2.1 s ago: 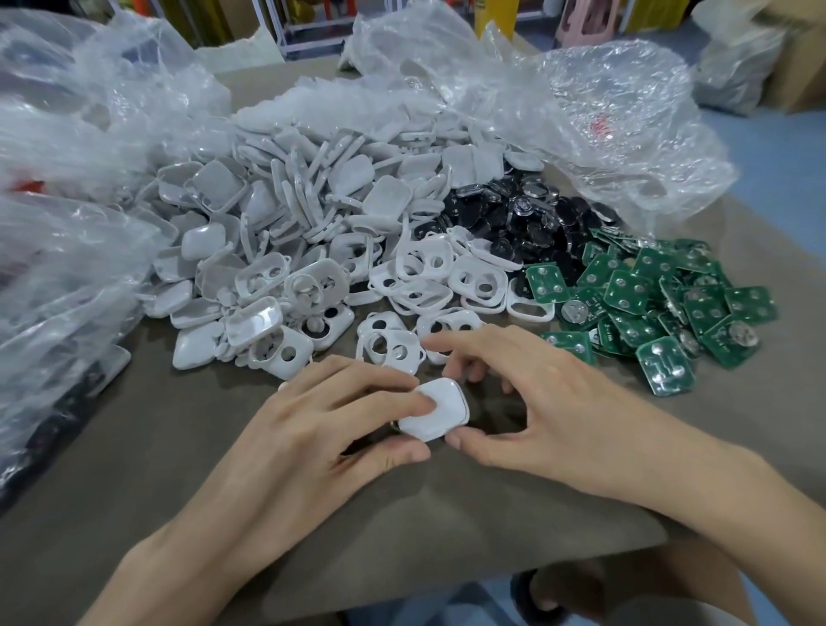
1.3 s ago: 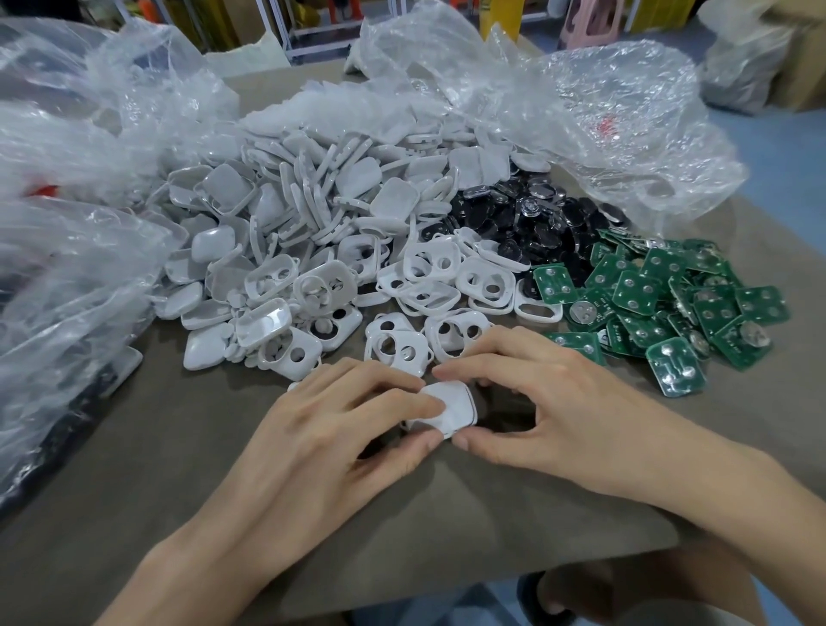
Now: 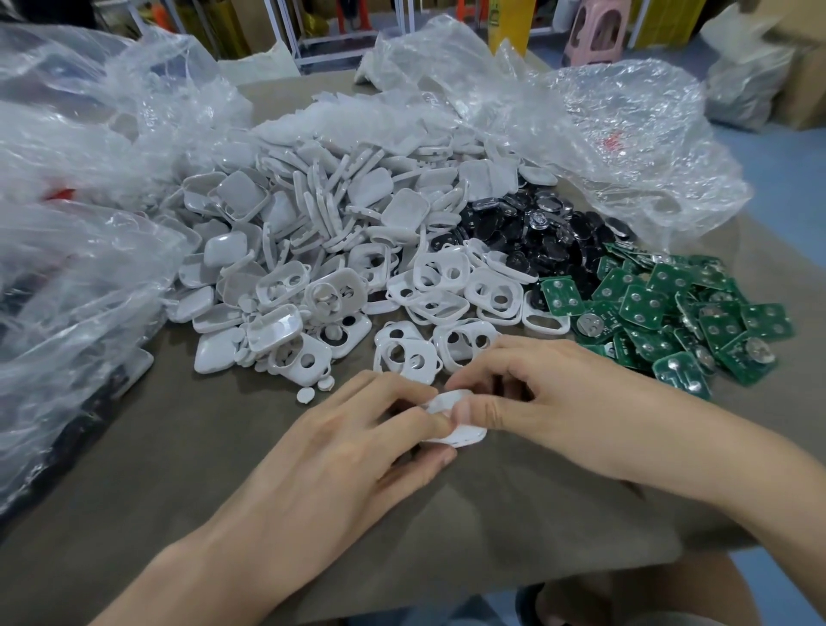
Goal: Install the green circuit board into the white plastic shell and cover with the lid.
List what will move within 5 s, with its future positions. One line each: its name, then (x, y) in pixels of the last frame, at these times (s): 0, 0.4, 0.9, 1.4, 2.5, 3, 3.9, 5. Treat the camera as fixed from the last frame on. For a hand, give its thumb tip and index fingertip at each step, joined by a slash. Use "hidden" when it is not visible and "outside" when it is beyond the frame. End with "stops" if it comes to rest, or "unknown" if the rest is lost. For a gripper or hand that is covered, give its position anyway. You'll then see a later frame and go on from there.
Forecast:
white plastic case with lid: (456, 418) (453, 423) (450, 390) (434, 349) (440, 356) (442, 351) (442, 349) (794, 249)
left hand: (446, 450)/(446, 433) (447, 442)/(452, 438) (464, 409)/(449, 378) (447, 364)/(428, 344) (432, 353)/(440, 332) (427, 369)/(432, 341) (407, 337)/(441, 330) (783, 219)/(741, 247)
right hand: (451, 404)/(438, 395) (446, 425)/(452, 406) (459, 417)/(448, 362) (444, 360)/(430, 320) (454, 338)/(431, 320) (443, 373)/(443, 333) (468, 317)/(441, 314) unknown

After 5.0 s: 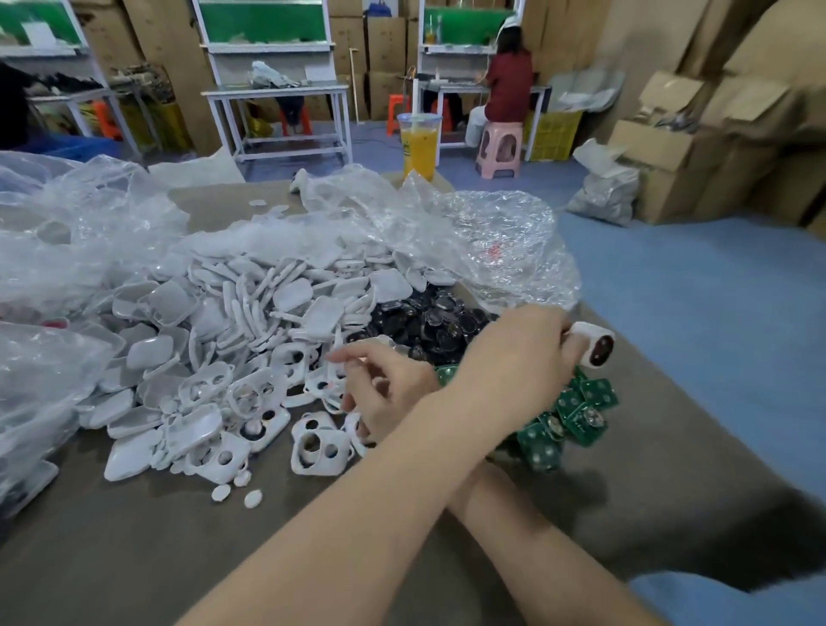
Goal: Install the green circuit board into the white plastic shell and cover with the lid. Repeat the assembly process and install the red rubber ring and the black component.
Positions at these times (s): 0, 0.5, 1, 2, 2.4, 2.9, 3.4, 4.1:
white plastic case with lid: (590, 345) (617, 361) (598, 352) (598, 352) (598, 352) hidden hidden hidden
white plastic shell with holes: hidden hidden hidden (345, 364) (313, 332) (310, 319) (380, 293) (359, 298)
left hand: (575, 326)/(560, 344) (584, 340)/(579, 345) (277, 305)/(272, 287) (346, 374)/(333, 356) (318, 349)/(302, 313) (314, 339)/(299, 298) (239, 325)/(211, 307) (209, 313)/(214, 308)

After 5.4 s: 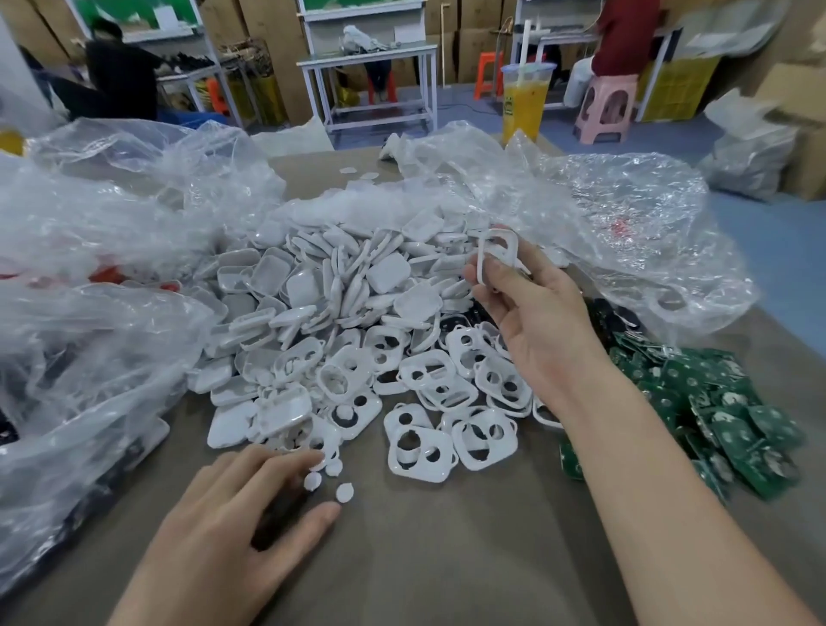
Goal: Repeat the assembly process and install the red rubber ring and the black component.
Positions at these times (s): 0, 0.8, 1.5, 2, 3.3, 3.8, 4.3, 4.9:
white plastic shell with holes: (497, 257) (457, 276) (414, 291) (411, 279) (447, 273) (439, 282) stops
red rubber ring: hidden hidden hidden hidden (349, 261) (400, 292) (392, 307) (390, 293)
left hand: (339, 499)/(324, 467) (198, 281)/(204, 261) (142, 280)/(151, 276) (148, 288)/(154, 313) (361, 275)/(373, 281) (404, 299)/(413, 319) (412, 314)/(401, 290) (395, 303)/(400, 267)
right hand: (484, 262)/(484, 235) (449, 278)/(445, 238) (409, 288)/(398, 246) (406, 283)/(408, 240) (438, 277)/(438, 238) (431, 287)/(427, 247) (434, 285)/(429, 247) (428, 294)/(426, 250)

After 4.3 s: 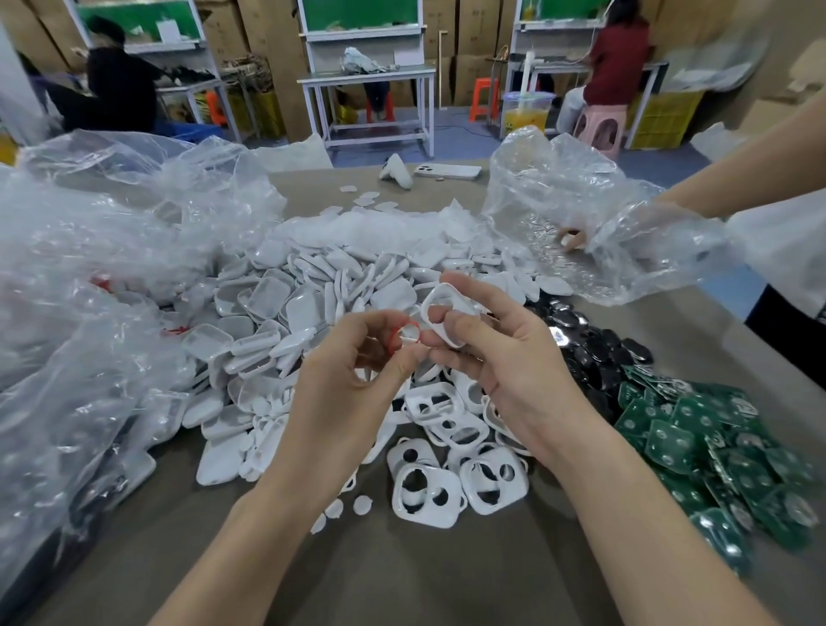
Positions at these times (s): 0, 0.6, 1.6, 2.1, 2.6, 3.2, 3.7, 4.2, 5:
white plastic shell with holes: (450, 316) (451, 321) (441, 337) (443, 339) (449, 343) (441, 342) (424, 323) (424, 341) (425, 336)
red rubber ring: (401, 339) (400, 325) (412, 324) (414, 326) (399, 334) (401, 336) (409, 318) (417, 335) (416, 332)
left hand: (422, 347)/(411, 322) (404, 336)/(411, 299) (402, 329)/(413, 315) (408, 334)/(405, 332) (386, 324)/(385, 343) (391, 324)/(407, 331) (400, 327)/(397, 336) (400, 322)/(405, 332) (399, 318)/(397, 334)
right hand: (444, 317)/(441, 278) (438, 326)/(438, 281) (427, 325)/(418, 326) (417, 331)/(414, 328) (406, 343)/(397, 319) (407, 337)/(394, 316) (430, 326)/(414, 292) (416, 341)/(395, 312) (441, 306)/(404, 309)

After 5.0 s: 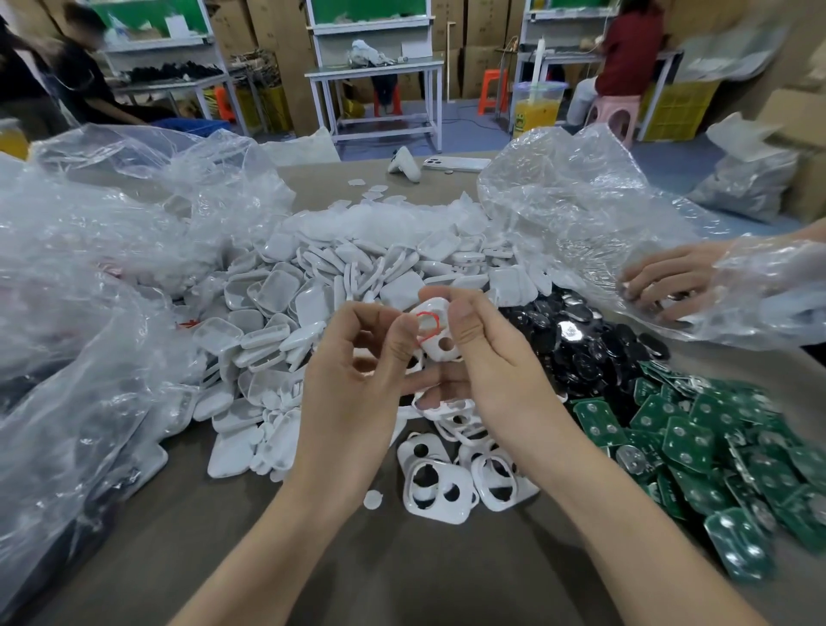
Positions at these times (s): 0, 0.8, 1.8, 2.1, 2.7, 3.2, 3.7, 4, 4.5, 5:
white plastic shell with holes: (436, 329) (422, 331) (417, 324) (418, 326) (415, 329) (411, 333) (409, 332) (415, 326) (409, 331) (410, 334)
red rubber ring: (427, 325) (415, 322) (412, 320) (411, 321) (410, 323) (406, 328) (406, 328) (416, 315) stops
left hand: (410, 310)/(409, 327) (406, 316)/(404, 317) (406, 319)/(399, 312) (403, 320)/(396, 315) (404, 319)/(394, 319) (399, 323)/(394, 325) (397, 319)/(393, 303) (404, 321)/(403, 297) (402, 320)/(404, 301) (395, 315)/(400, 302)
right hand: (453, 299)/(415, 302) (426, 324)/(417, 297) (429, 324)/(420, 295) (427, 326)/(421, 296) (424, 330)/(421, 301) (421, 332)/(418, 304) (417, 330)/(411, 304) (431, 322)/(422, 295) (426, 328)/(409, 311) (427, 330)/(411, 310)

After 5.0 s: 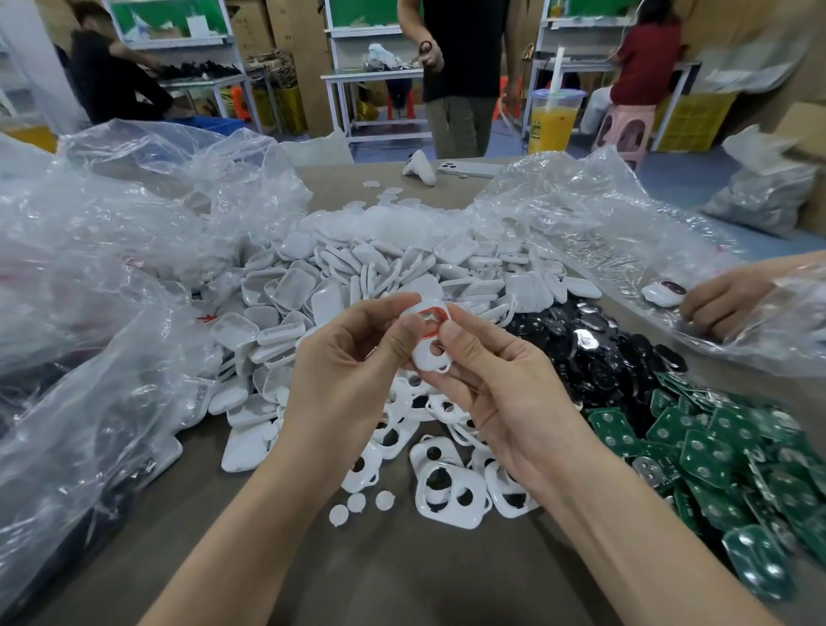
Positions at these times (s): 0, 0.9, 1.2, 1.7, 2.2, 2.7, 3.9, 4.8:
white plastic shell with holes: (430, 336) (428, 319) (436, 324) (434, 328) (431, 334) (434, 333) (492, 311) (656, 289)
red rubber ring: (431, 321) (428, 312) (437, 314) (435, 317) (436, 320) (437, 322) (497, 300) hidden
left hand: (416, 316)/(420, 303) (430, 325)/(425, 291) (426, 315)/(432, 291) (422, 319)/(428, 294) (429, 309)/(432, 313) (446, 314)/(440, 306) (391, 490)/(391, 482) (599, 373)/(580, 338)
right hand: (447, 332)/(430, 312) (436, 315)/(433, 298) (446, 314)/(440, 296) (446, 319)/(437, 298) (437, 325)/(432, 310) (453, 308)/(436, 303) (480, 317)/(490, 277) (649, 275)/(663, 248)

